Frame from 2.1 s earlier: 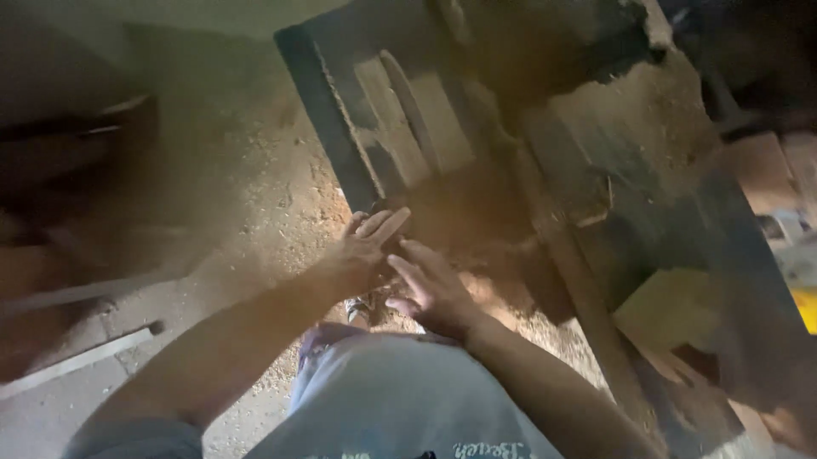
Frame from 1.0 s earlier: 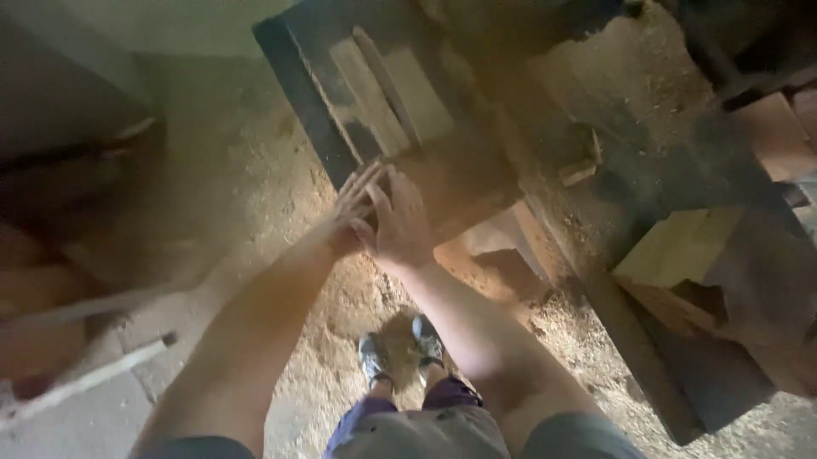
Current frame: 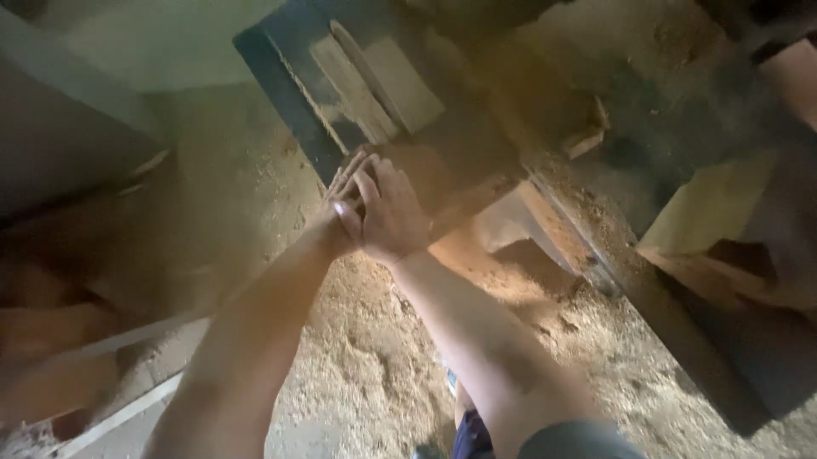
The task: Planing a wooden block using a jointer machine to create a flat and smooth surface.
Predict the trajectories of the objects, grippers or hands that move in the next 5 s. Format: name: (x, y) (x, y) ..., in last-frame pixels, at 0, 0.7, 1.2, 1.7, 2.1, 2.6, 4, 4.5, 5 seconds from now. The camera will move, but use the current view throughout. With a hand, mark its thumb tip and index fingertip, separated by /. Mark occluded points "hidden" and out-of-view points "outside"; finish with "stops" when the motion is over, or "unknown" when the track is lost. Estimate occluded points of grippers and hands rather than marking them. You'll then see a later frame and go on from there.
octagonal wooden block with a hole: (388, 181) (393, 174) (391, 170) (389, 167) (383, 161) (377, 155) (514, 281) (738, 79) (748, 128)
left hand: (382, 230)/(392, 189) (378, 221)/(387, 178) (372, 212)/(382, 167) (367, 203)/(383, 161) (358, 195)/(377, 154) (364, 187)/(364, 142) (536, 295)/(558, 280) outside/(806, 70) outside/(809, 126)
right hand: (335, 207)/(356, 174) (333, 204)/(349, 168) (330, 200)/(344, 167) (323, 193)/(339, 159) (319, 184)/(333, 155) (313, 165)/(322, 134) (534, 454)/(544, 446) unknown

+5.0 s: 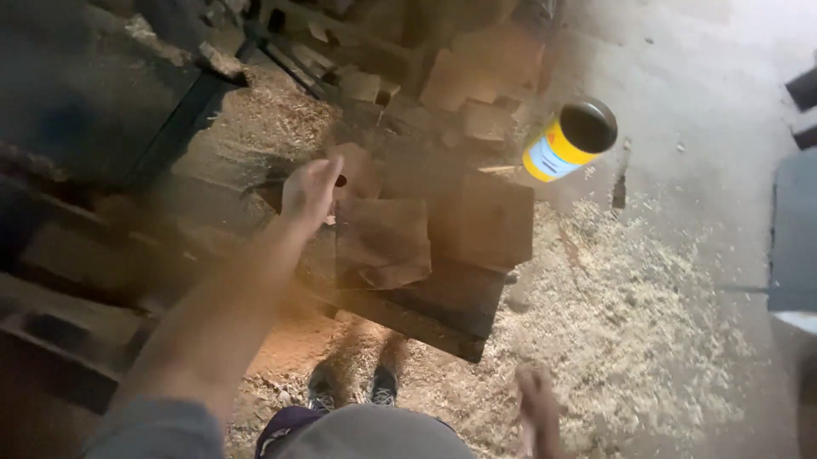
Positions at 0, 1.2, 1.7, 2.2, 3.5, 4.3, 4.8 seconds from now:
square wooden block with a hole: (493, 219) hidden (231, 415) (118, 383) (94, 347) (110, 354) (110, 353)
left hand: (338, 160)/(344, 176) outside outside (84, 431)/(34, 407) outside/(11, 329) (8, 356)/(28, 341) (20, 343)/(41, 330)

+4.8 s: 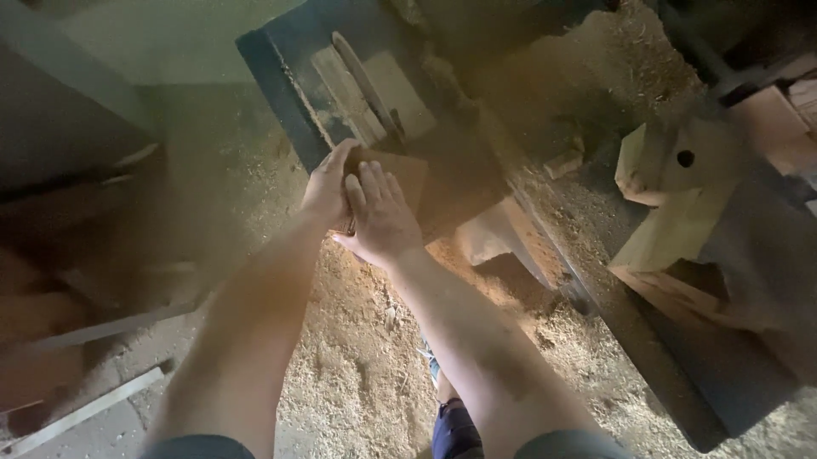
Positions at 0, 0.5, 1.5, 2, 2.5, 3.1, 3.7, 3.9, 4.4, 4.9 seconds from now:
square wooden block with a hole: (386, 190) (384, 181) (376, 171) (373, 164) (372, 159) (358, 151) (329, 138) (324, 173) (320, 203) (338, 202)
left hand: (363, 136)/(370, 135) (364, 134)/(370, 135) (359, 119)/(364, 123) (357, 116)/(362, 122) (358, 113)/(361, 121) (351, 133)/(344, 112) (333, 140)/(323, 113) (334, 176)/(318, 142) (289, 230)/(290, 206) (311, 226)/(316, 217)
right hand: (330, 242)/(348, 179) (329, 232)/(345, 170) (319, 223)/(336, 160) (316, 219)/(331, 154) (313, 215)/(327, 149) (300, 199)/(301, 162) (259, 171)/(267, 131) (251, 228)/(255, 181) (309, 249)/(317, 199) (316, 256)/(318, 214)

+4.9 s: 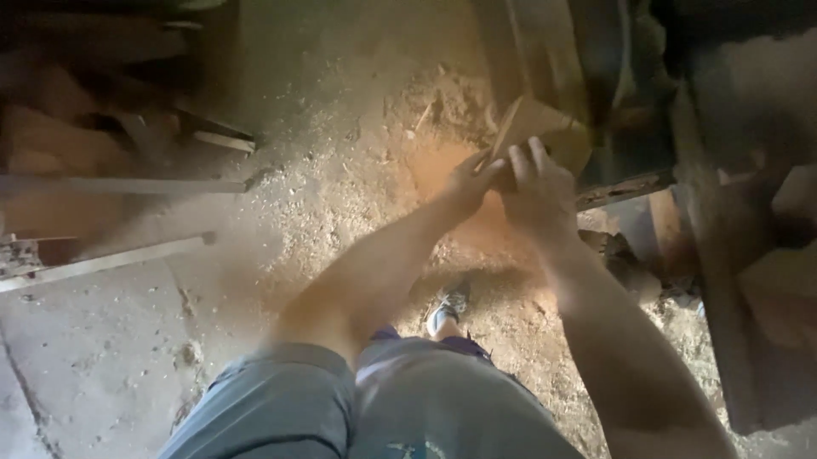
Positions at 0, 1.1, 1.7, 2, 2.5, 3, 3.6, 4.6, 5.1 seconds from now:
square wooden block with a hole: (543, 143) (580, 155) (595, 146) (595, 145) (604, 138) (616, 130) (610, 131) (603, 128) (598, 122)
left hand: (504, 158)/(490, 147) (563, 160)/(530, 114) (573, 160)/(554, 97) (561, 148)/(558, 93) (567, 141)/(581, 80) (586, 143)/(591, 75) (575, 155)/(582, 86) (601, 123)/(599, 71) (596, 103)/(589, 65)
right hand: (506, 189)/(516, 148) (524, 186)/(540, 179) (523, 202)/(561, 157) (526, 187)/(561, 142) (536, 151)/(560, 109) (537, 159)/(576, 97) (549, 148)/(595, 92) (539, 148)/(583, 97) (538, 147)/(574, 90)

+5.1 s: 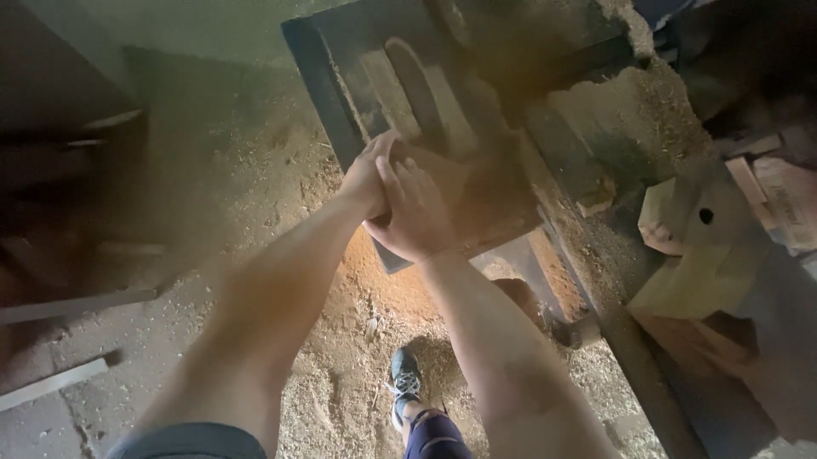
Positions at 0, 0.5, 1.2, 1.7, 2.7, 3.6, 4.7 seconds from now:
square wooden block with a hole: (421, 182) (420, 178) (416, 169) (406, 154) (395, 190) (431, 202) (419, 208)
small wooden corner offcut: hidden hidden hidden hidden hidden (507, 192) (487, 210)
left hand: (418, 165)/(407, 132) (404, 152)/(399, 130) (388, 155)/(391, 123) (376, 147)/(379, 117) (395, 199)/(366, 135) (424, 206)/(382, 157) (414, 212)/(373, 165)
right hand: (364, 216)/(375, 158) (364, 215)/(375, 154) (359, 207)/(369, 145) (356, 194)/(362, 132) (375, 260)/(382, 222) (498, 189)/(495, 193) (473, 208)/(475, 213)

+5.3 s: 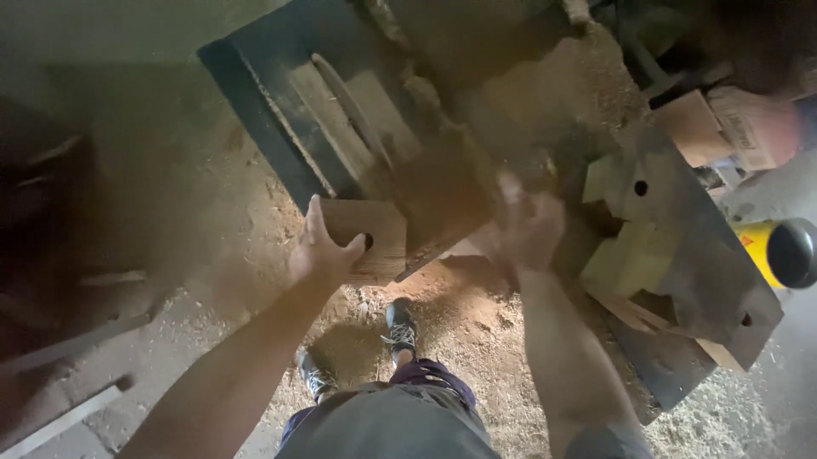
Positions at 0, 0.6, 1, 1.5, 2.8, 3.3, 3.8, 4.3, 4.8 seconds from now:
square wooden block with a hole: (363, 240) (379, 257) (382, 259) (385, 247) (387, 225) (387, 224) (383, 223) (379, 222) (375, 216)
small wooden corner offcut: (545, 166) (573, 167) stops
left hand: (367, 245)/(318, 197) (381, 257)/(362, 205) (383, 269)/(331, 221) (387, 255)/(344, 201) (377, 197)/(362, 189) (355, 193)/(364, 193) (363, 202)/(362, 193) (372, 206)/(361, 186) (366, 207)/(350, 180)
right hand: (515, 202)/(521, 194) (400, 301)/(432, 269) (402, 307)/(432, 264) (390, 305)/(422, 277) (320, 263)/(342, 221) (328, 256)/(346, 227) (324, 256)/(345, 219) (322, 251)/(343, 217) (318, 255)/(340, 213)

